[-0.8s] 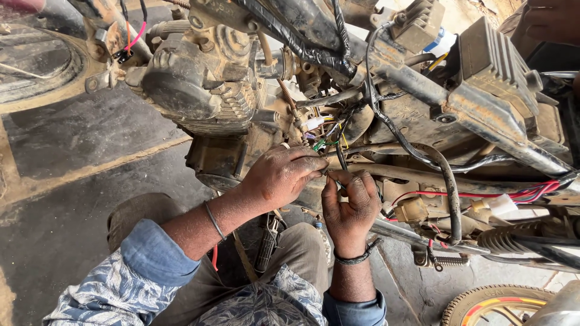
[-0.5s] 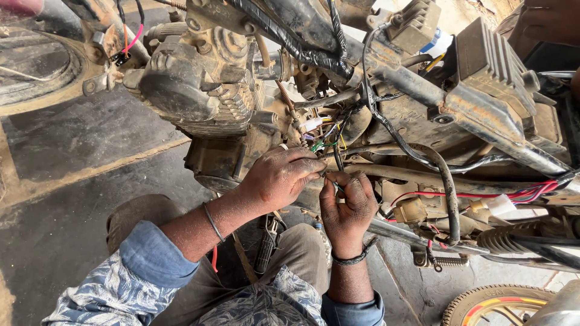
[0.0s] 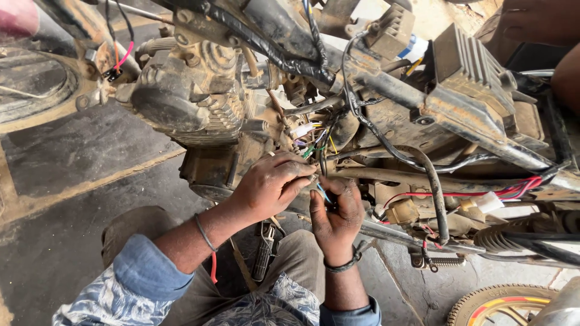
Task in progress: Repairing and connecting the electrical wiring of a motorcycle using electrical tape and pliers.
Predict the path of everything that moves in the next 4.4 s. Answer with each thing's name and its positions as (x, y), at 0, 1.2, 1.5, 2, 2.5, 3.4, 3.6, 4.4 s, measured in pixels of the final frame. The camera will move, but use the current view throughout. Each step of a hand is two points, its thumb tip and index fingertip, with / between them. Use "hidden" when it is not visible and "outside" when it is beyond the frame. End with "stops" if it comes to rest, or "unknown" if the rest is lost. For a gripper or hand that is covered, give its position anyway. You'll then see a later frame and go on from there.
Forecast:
light blue wire with connector: (323, 193) (312, 199) (307, 200) (288, 205) (310, 196) (320, 150) (324, 139) (305, 153)
left hand: (308, 181)/(310, 171) (306, 187)/(308, 170) (296, 179)/(301, 169) (288, 160)/(293, 151) (289, 160)/(285, 159) (290, 142)/(298, 135) (300, 119)/(307, 111) (290, 112)/(290, 99)
right hand: (312, 191)/(321, 180) (316, 207)/(321, 201) (303, 216)/(307, 207) (275, 273)/(278, 276) (262, 227)/(268, 228) (301, 212)/(303, 217) (311, 215)/(312, 212) (266, 188)/(271, 186)

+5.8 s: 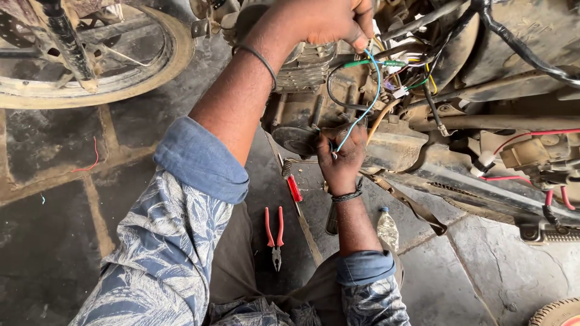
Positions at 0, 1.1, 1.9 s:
light blue wire with connector: (374, 101) (402, 101) (383, 85)
left hand: (367, 47)/(365, 36) (362, 55)/(368, 42) (360, 64)/(371, 50)
right hand: (323, 136)/(326, 135) (372, 142)/(380, 149) (382, 88)/(408, 67)

